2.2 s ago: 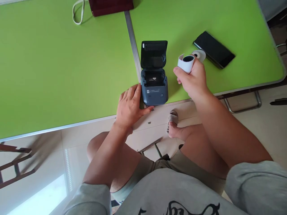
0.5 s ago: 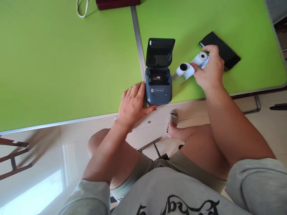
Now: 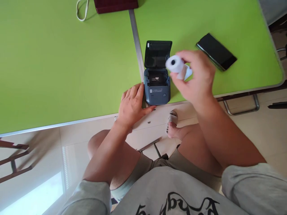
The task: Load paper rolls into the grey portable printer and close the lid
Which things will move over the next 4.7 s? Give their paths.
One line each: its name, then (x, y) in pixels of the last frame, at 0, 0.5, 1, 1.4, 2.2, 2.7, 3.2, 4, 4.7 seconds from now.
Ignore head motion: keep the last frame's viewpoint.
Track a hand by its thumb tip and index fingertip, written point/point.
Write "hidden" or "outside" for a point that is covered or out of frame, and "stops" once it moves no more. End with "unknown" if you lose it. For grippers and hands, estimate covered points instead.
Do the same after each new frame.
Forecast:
white paper roll with narrow core: (177, 65) (158, 74) (155, 83) (158, 84) (159, 91) stops
left hand: (157, 107)/(144, 84) (157, 106)/(145, 84) (154, 106)/(151, 84) (153, 105)/(153, 88) (153, 106)/(151, 82) (156, 105)/(148, 82) (161, 105)/(142, 79) (161, 104)/(144, 82) (163, 109)/(145, 80)
right hand: (175, 73)/(174, 56) (163, 77)/(158, 76) (159, 88)/(159, 91) (163, 67)/(164, 42) (159, 76)/(171, 91) (160, 71)/(171, 90) (164, 73)/(172, 92) (159, 85)/(172, 92) (165, 87)/(177, 91)

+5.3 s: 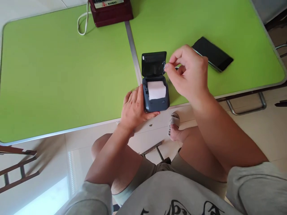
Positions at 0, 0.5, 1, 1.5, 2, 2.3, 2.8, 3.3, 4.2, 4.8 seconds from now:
white paper roll with wide black core: (176, 74) (176, 74) (176, 74) (176, 74) (176, 74) (176, 74) (175, 69) (159, 81) (155, 80) (156, 85)
white paper roll with narrow core: (156, 88) (158, 90) (221, 28) (201, 61) (195, 68) (197, 64) stops
right hand: (163, 65)/(166, 68) (161, 88)/(153, 83) (211, 37)/(184, 36) (190, 64)/(194, 67) (199, 62)/(200, 52) (173, 76)/(174, 61) (168, 74)/(169, 57) (157, 79)/(151, 73) (156, 75)/(160, 78) (155, 88)/(159, 88)

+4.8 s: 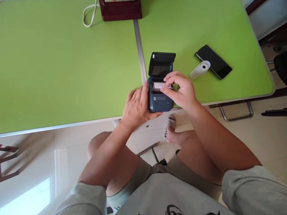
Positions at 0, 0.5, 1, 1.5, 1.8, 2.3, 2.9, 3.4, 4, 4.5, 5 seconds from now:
white paper roll with wide black core: (161, 86) (160, 93) (162, 99) (162, 99) (162, 99) (162, 99) (162, 99) (162, 99) (162, 99) (162, 99) (162, 88)
left hand: (164, 114)/(145, 83) (162, 115)/(156, 95) (162, 115)/(157, 94) (163, 113)/(151, 86) (162, 112)/(144, 83) (164, 111)/(146, 84) (164, 112)/(146, 83) (164, 112)/(146, 87) (162, 110)/(147, 87) (165, 112)/(146, 85) (166, 111)/(148, 84)
right hand: (158, 89)/(163, 90) (173, 77)/(172, 71) (172, 73)/(170, 71) (160, 87)/(158, 78) (170, 77)/(162, 77) (169, 75)/(164, 77) (171, 77)/(164, 76) (172, 79)/(164, 77) (171, 80)/(165, 77) (165, 82)/(169, 73) (163, 87)/(157, 82)

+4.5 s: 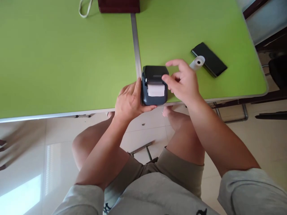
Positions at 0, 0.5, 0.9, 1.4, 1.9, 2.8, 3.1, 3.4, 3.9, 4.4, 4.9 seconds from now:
white paper roll with wide black core: (156, 90) (157, 82) (180, 67) (184, 78) (175, 70) (178, 71) stops
white paper roll with narrow core: (197, 63) (197, 63) (197, 63) (197, 63) (197, 63) (201, 65) (207, 62) (159, 74) (153, 84) (156, 87) (156, 92)
left hand: (159, 107)/(141, 79) (160, 106)/(144, 78) (161, 106)/(144, 78) (160, 107)/(143, 78) (160, 107)/(144, 78) (161, 106)/(144, 78) (161, 107)/(143, 78) (161, 106)/(143, 78) (161, 108)/(148, 79) (158, 107)/(155, 88) (160, 108)/(153, 82)
right hand: (160, 75)/(164, 66) (159, 82)/(152, 77) (180, 71)/(178, 63) (185, 77)/(186, 72) (172, 75)/(177, 68) (192, 71)/(202, 58) (196, 69)/(208, 59) (162, 81)/(158, 69) (161, 87)/(159, 90) (164, 67)/(162, 39) (161, 77)/(170, 89)

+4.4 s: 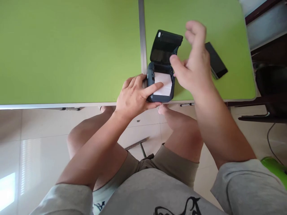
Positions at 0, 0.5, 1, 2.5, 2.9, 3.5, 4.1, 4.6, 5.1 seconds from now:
white paper roll with wide black core: (187, 67) (187, 67) (187, 67) (187, 67) (187, 67) (187, 67) (187, 67) (187, 68) (184, 75)
white paper roll with narrow core: (163, 82) (163, 88) (163, 88) (163, 88) (162, 79) (228, 57) (205, 66) (206, 65) (208, 65)
left hand: (162, 104)/(160, 83) (164, 105)/(158, 77) (165, 103)/(151, 72) (164, 104)/(149, 72) stops
right hand: (174, 61)/(179, 29) (170, 72)/(175, 86) (171, 71)/(172, 85) (175, 62)/(177, 65) (158, 78)/(154, 70) (223, 56)/(216, 45) (192, 74)/(202, 62) (180, 74)/(184, 56) (178, 80)/(183, 70)

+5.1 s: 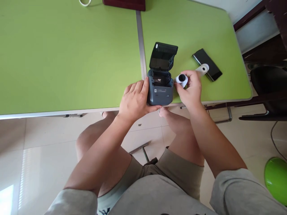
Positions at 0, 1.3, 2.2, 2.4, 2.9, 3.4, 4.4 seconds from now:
white paper roll with wide black core: (181, 79) (159, 78) (161, 85) (163, 92) stops
left hand: (162, 107)/(147, 78) (165, 106)/(149, 77) (160, 107)/(156, 88) (159, 107)/(156, 88) (163, 108)/(156, 81) (161, 107)/(156, 82) (160, 107)/(149, 78)
right hand: (176, 84)/(180, 75) (165, 78)/(160, 74) (175, 62)/(179, 51) (187, 58)/(184, 61) (169, 76)/(182, 84) (168, 76)/(180, 86) (171, 73)/(173, 74)

